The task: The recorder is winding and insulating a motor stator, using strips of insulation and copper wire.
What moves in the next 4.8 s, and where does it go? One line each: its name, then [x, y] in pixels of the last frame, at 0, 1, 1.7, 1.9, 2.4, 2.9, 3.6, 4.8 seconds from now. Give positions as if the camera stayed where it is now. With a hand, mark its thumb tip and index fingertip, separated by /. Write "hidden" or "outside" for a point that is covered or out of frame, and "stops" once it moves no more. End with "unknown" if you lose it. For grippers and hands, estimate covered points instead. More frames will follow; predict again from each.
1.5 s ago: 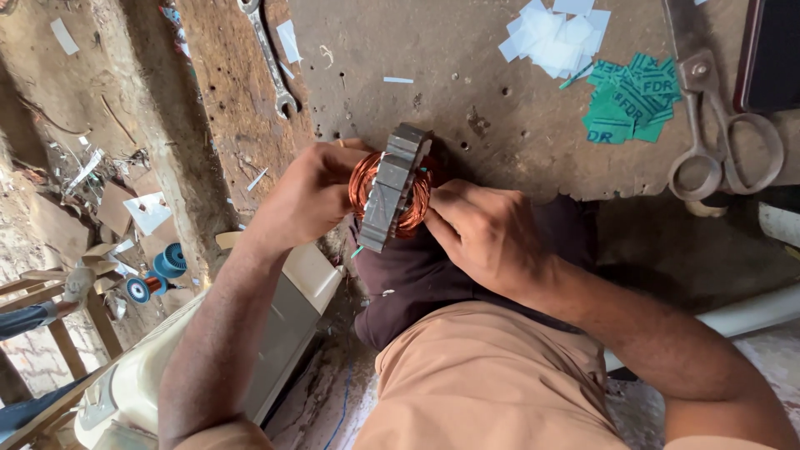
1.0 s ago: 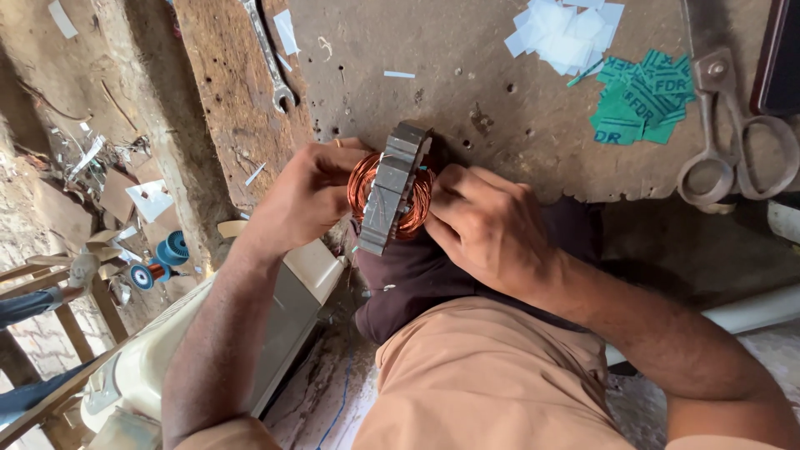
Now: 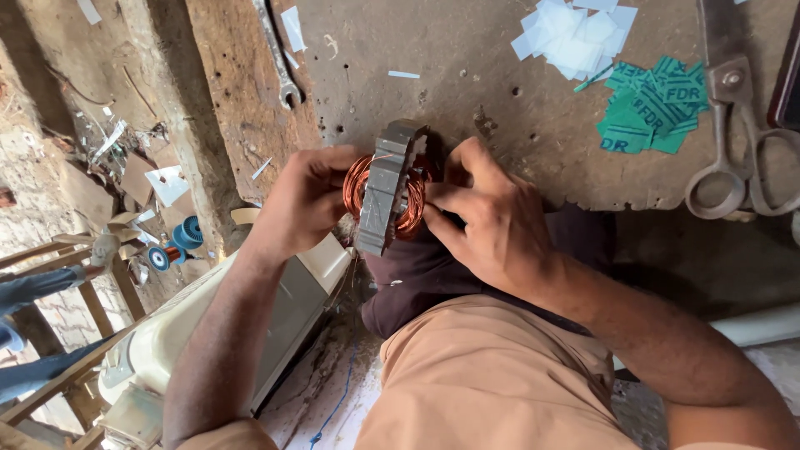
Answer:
motor stator with copper windings: [388, 189] [388, 191] [390, 191] [392, 196] [391, 190] [390, 188] [406, 186] [406, 186]
left hand: [374, 197]/[388, 178] [370, 202]/[384, 178] [383, 193]/[385, 151] [376, 192]/[406, 141] [357, 192]/[404, 147] [360, 199]/[396, 146] [438, 294]/[428, 258] [340, 159]/[341, 156]
right hand: [425, 211]/[429, 194] [429, 222]/[422, 183] [440, 222]/[424, 219] [426, 229]/[397, 225] [428, 233]/[404, 223] [484, 114]/[504, 70] [483, 278]/[481, 259] [436, 229]/[440, 220]

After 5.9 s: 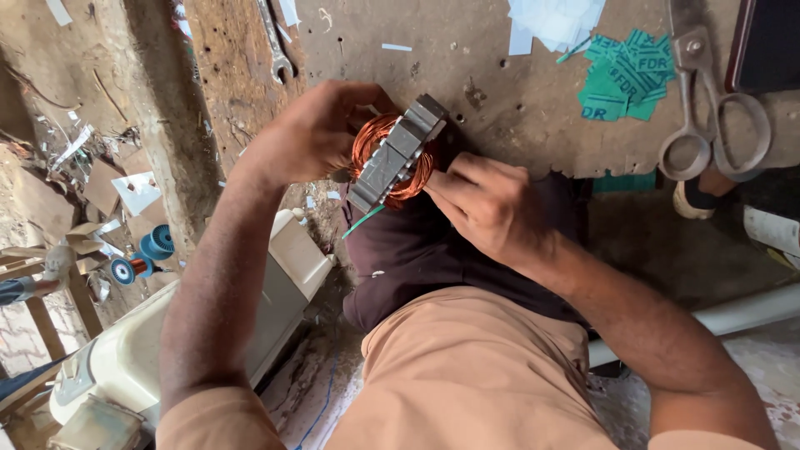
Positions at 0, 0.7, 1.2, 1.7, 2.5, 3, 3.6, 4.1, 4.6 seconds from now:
left hand: [386, 147]/[405, 122] [383, 145]/[405, 113] [384, 165]/[400, 104] [378, 145]/[393, 67] [390, 140]/[397, 64] [391, 155]/[396, 82] [390, 142]/[394, 89] [357, 138]/[375, 135] [379, 150]/[394, 158]
right hand: [429, 187]/[429, 178] [431, 186]/[429, 182] [437, 187]/[445, 168] [431, 156]/[440, 131] [448, 164]/[452, 146] [426, 154]/[433, 126] [435, 136]/[435, 120] [466, 169]/[446, 143] [442, 166]/[432, 148]

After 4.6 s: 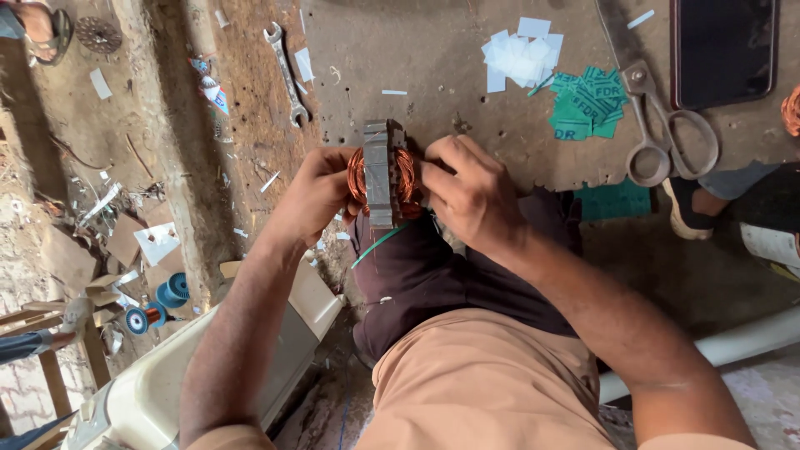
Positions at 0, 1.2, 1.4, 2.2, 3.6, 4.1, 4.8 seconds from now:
left hand: [372, 174]/[385, 179] [374, 168]/[382, 170] [378, 165]/[386, 170] [378, 180]/[385, 163] [367, 178]/[374, 161] [363, 157]/[365, 152] [386, 160]/[389, 120]
right hand: [427, 182]/[416, 165] [417, 201]/[416, 196] [415, 203]/[413, 197] [439, 196]/[420, 195] [412, 158]/[410, 142] [408, 170]/[409, 144] [411, 162]/[422, 151]

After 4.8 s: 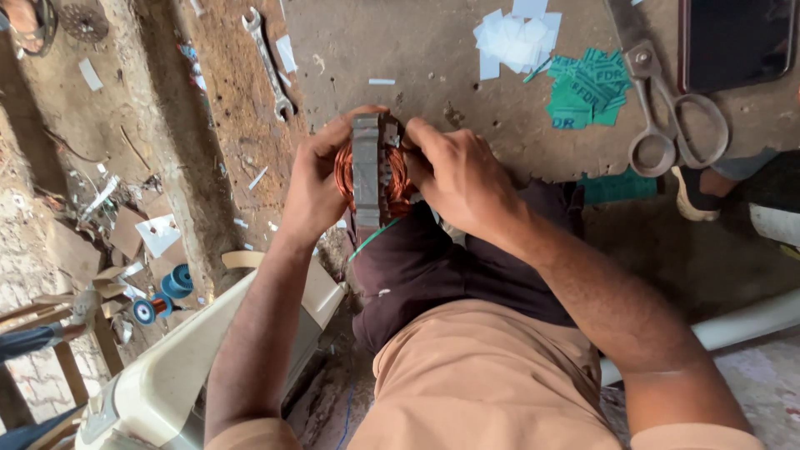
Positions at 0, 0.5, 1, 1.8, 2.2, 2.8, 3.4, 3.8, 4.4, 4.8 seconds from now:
left hand: [381, 156]/[382, 113] [384, 157]/[383, 112] [352, 148]/[365, 163] [371, 172]/[374, 156] [363, 180]/[371, 153] [364, 166]/[368, 151] [368, 155]/[368, 143] [386, 167]/[383, 121] [386, 158]/[371, 100] [335, 234]/[330, 239]
right hand: [407, 157]/[417, 145] [409, 153]/[414, 149] [444, 153]/[419, 139] [416, 172]/[414, 152] [417, 166]/[409, 149] [412, 173]/[407, 149] [404, 166]/[410, 137] [415, 168]/[418, 145] [473, 111]/[489, 79] [487, 208]/[489, 199]

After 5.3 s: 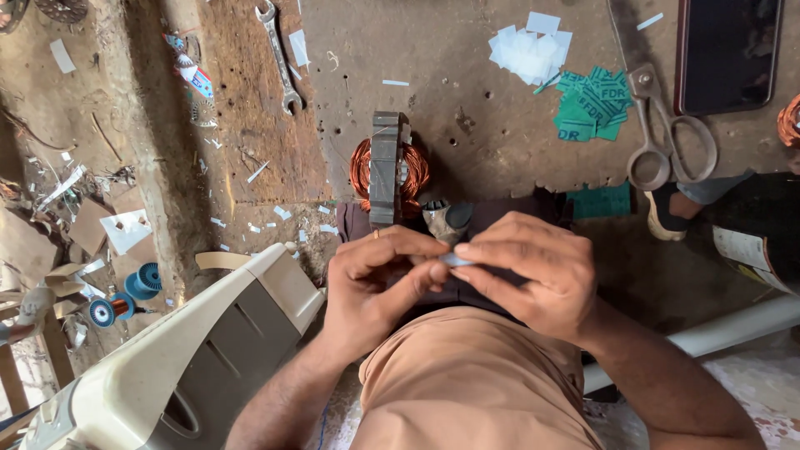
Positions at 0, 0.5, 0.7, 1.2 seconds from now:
white insulation strip: [455, 260] [444, 172] [416, 150] hidden
left hand: [436, 269]/[441, 253] [292, 184]/[310, 188] [359, 139]/[352, 109] [391, 157]/[388, 106]
right hand: [460, 267]/[464, 244] [458, 179]/[462, 170] [428, 162]/[432, 150] [424, 154]/[422, 143]

